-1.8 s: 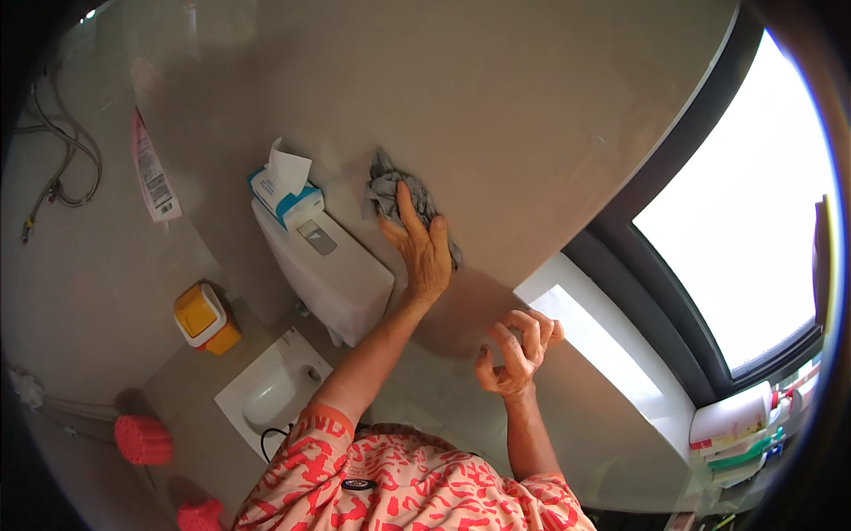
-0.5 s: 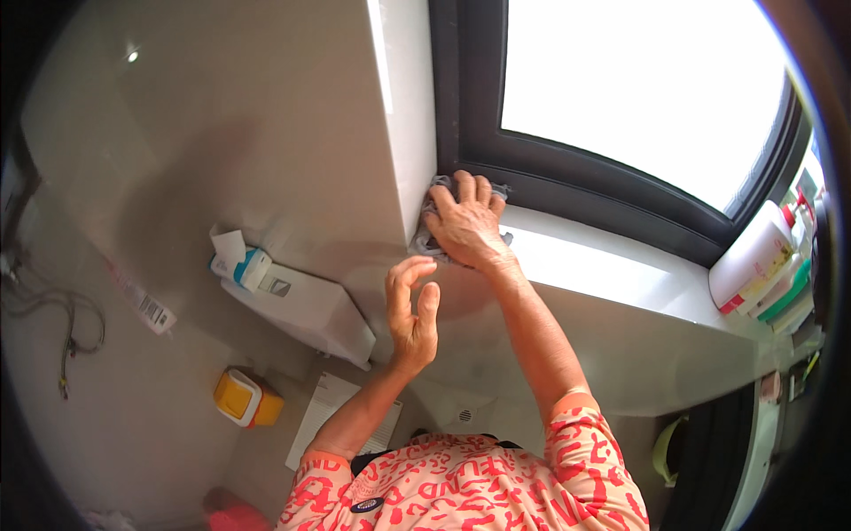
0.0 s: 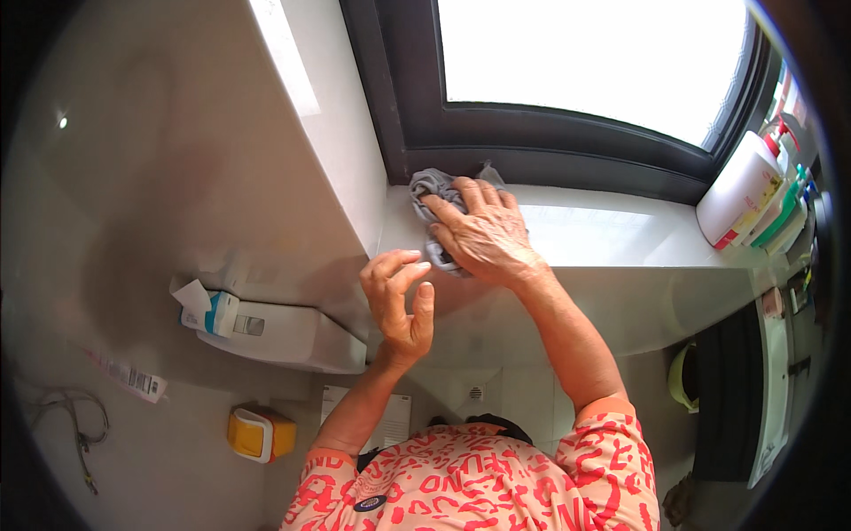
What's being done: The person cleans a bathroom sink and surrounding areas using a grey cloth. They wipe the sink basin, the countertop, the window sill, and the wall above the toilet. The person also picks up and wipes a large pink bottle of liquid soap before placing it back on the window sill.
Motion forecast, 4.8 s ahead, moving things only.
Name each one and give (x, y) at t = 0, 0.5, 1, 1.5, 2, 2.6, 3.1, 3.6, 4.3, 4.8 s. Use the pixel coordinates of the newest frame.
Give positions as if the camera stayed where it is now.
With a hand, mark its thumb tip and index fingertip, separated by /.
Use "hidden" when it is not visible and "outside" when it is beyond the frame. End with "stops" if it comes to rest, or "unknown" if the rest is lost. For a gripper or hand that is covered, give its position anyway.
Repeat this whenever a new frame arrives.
grey cloth: (445, 212) (524, 209) (426, 245) (560, 245) (655, 233) (627, 213) (454, 144) (573, 154) (642, 189) (551, 183)
left hand: (427, 284)/(424, 267) (376, 293)/(392, 275) (367, 299)/(373, 270) (463, 289)/(463, 283) (514, 234)/(512, 227) (506, 229)/(505, 221) (508, 247)/(502, 233) (486, 239)/(487, 234) (494, 246)/(496, 240) (497, 252)/(496, 244)
right hand: (440, 228)/(434, 197) (519, 223)/(517, 198) (418, 276)/(414, 253) (552, 266)/(562, 234) (657, 221)/(662, 205) (620, 211)/(629, 198) (468, 177)/(453, 163) (586, 162)/(588, 155) (640, 205)/(637, 199) (541, 206)/(536, 200)

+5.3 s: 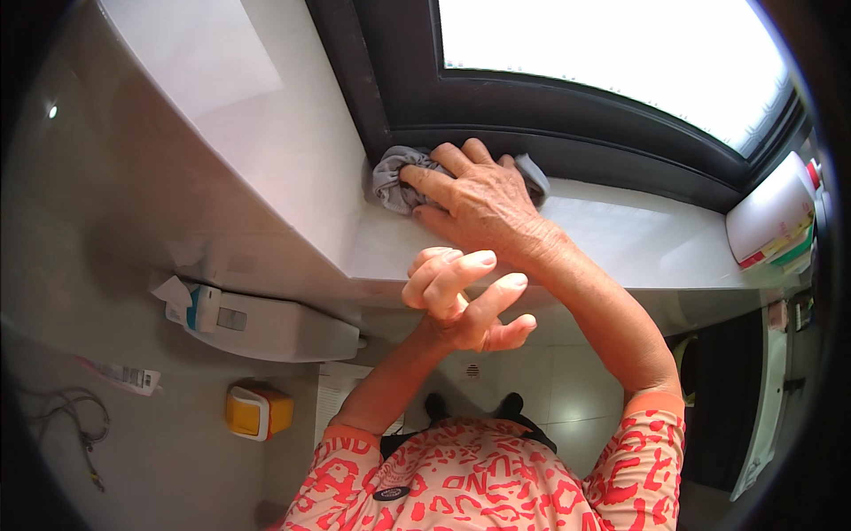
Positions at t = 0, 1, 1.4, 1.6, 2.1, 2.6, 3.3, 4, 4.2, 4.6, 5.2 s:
grey cloth: (432, 178) (489, 284) (573, 287) (621, 284) (725, 279) (776, 241) (789, 289) (650, 450) (602, 469) (543, 510) (548, 479)
large pink soap bottle with red pump: (773, 211) (773, 211) (773, 211) (773, 211) (773, 211) (771, 203) (781, 269) (568, 445) (531, 471) (493, 491) (494, 497)
left hand: (533, 321)/(512, 278) (420, 358)/(417, 339) (490, 352)/(495, 344) (542, 347)/(553, 338) (741, 272)/(753, 217) (772, 233)/(751, 172) (764, 313)/(766, 243) (575, 473)/(550, 427) (543, 499)/(504, 456) (524, 502)/(472, 476) (503, 516)/(471, 477)
right hand: (428, 205)/(418, 180) (470, 313)/(472, 311) (567, 303)/(565, 312) (608, 300)/(607, 302) (714, 290)/(725, 279) (768, 243)/(783, 233) (783, 298)/(795, 266) (642, 450)/(654, 438) (589, 461)/(586, 444) (543, 513)/(551, 514) (562, 475)/(538, 464)

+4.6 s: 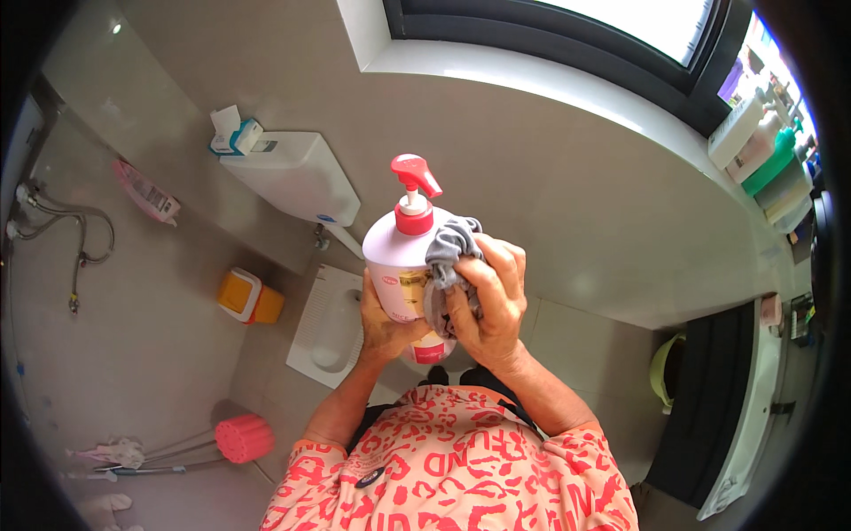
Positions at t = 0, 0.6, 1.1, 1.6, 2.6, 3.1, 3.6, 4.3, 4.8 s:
grey cloth: (452, 262) (459, 216) (450, 233) (485, 258) (480, 241) (442, 295) (491, 253) (466, 268) (430, 237)
large pink soap bottle with red pump: (412, 272) (413, 287) (393, 236) (421, 273) (422, 277) (445, 300) (469, 324) (446, 273) (433, 279)
left hand: (445, 316)/(398, 257) (418, 326)/(398, 266) (408, 259)/(372, 227) (417, 313)/(405, 252) (433, 326)/(406, 254) unknown
right hand: (455, 285)/(459, 263) (468, 196)/(448, 188) (435, 255)/(456, 211) (454, 234)/(451, 205) (475, 255)/(473, 230) (478, 298)/(454, 302) (534, 244)/(509, 254) (460, 288)/(458, 266) (425, 266)/(438, 224)

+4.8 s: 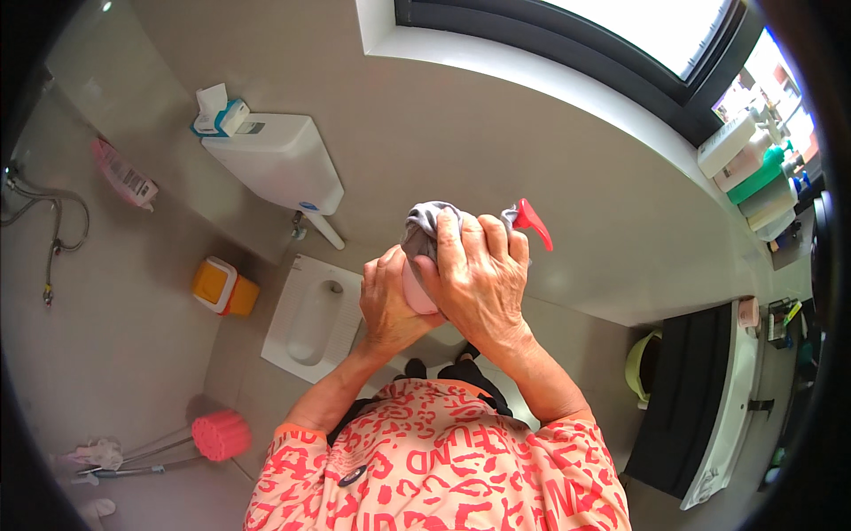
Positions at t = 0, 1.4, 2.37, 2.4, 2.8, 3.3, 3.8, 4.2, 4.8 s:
grey cloth: (436, 228) (494, 209) (472, 263) (473, 260) (483, 250) (499, 262) (471, 227) (452, 252) (464, 242)
large pink soap bottle with red pump: (432, 272) (435, 275) (418, 256) (419, 259) (433, 280) (447, 311) (423, 285) (412, 250) (407, 265)
left hand: (446, 302)/(407, 249) (444, 301)/(418, 245) (444, 313)/(403, 234) (443, 315)/(404, 235) (448, 321)/(420, 243) (431, 348)/(437, 269) (411, 323)/(417, 251) (418, 259)/(408, 225) (403, 295)/(384, 234)
right hand: (429, 258)/(447, 215) (503, 212)/(485, 188) (467, 272)/(480, 231) (470, 267)/(480, 226) (478, 259)/(485, 224) (482, 234)/(457, 230) (474, 221)/(467, 202) (426, 296)/(455, 249) (475, 241)/(465, 217)

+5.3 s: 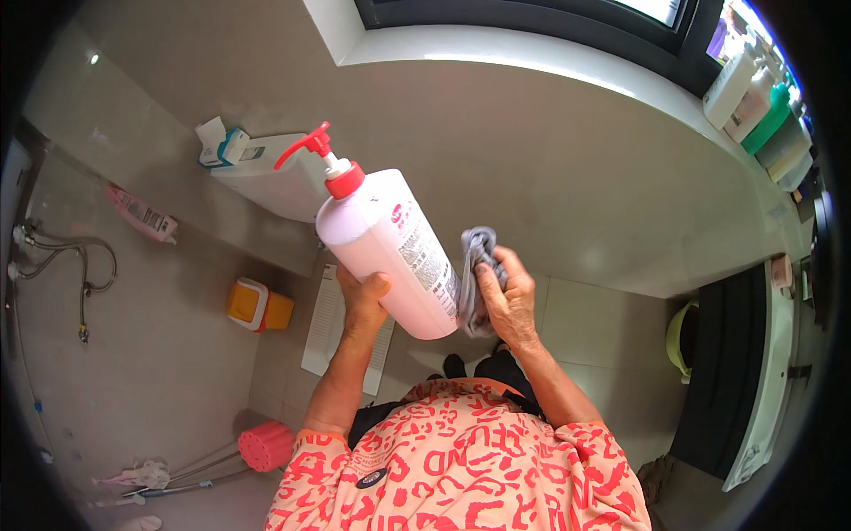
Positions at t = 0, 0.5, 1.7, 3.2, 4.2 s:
grey cloth: (476, 269) (460, 259) (463, 271) (470, 220) (499, 234)
large pink soap bottle with red pump: (391, 252) (409, 258) (430, 275) (420, 275) (430, 278)
left hand: (383, 273)/(370, 226) (412, 282)/(393, 227) (460, 317)/(414, 248) (428, 313)/(401, 243) (449, 335)/(420, 253)
right hand: (477, 269)/(482, 252) (447, 295)/(465, 246) (450, 294)/(460, 260) (471, 220)/(455, 198) (496, 247)/(477, 220)

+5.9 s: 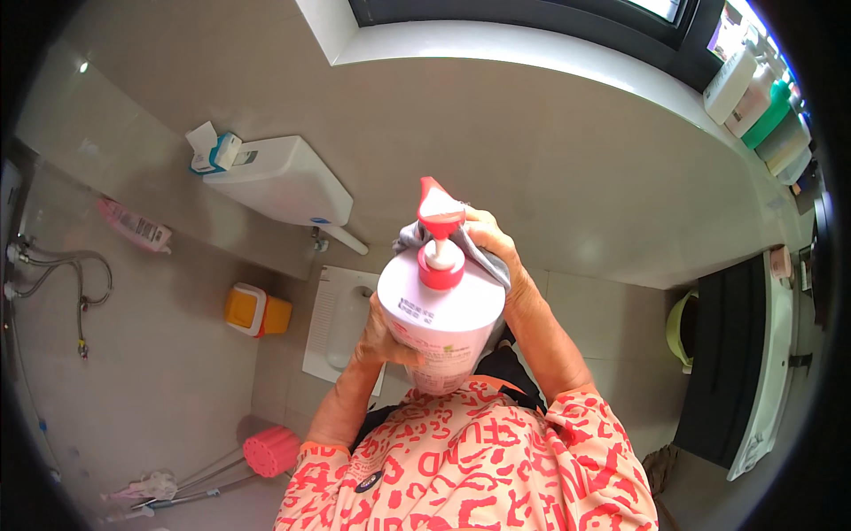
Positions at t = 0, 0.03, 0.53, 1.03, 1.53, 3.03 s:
grey cloth: (472, 248) (470, 243) (493, 246) (481, 250) (474, 242) (475, 276)
large pink soap bottle with red pump: (440, 312) (438, 310) (435, 283) (435, 273) (421, 272) (385, 251)
left hand: (426, 359)/(426, 280) (425, 357)/(424, 279) (421, 312)/(421, 253) (441, 300)/(417, 243) (419, 295)/(396, 243) (401, 296)/(365, 239)
right hand: (457, 231)/(422, 223) (461, 228)/(426, 219) (487, 263)/(487, 226) (472, 263)/(478, 217) (480, 236)/(462, 207) (478, 272)/(472, 250)

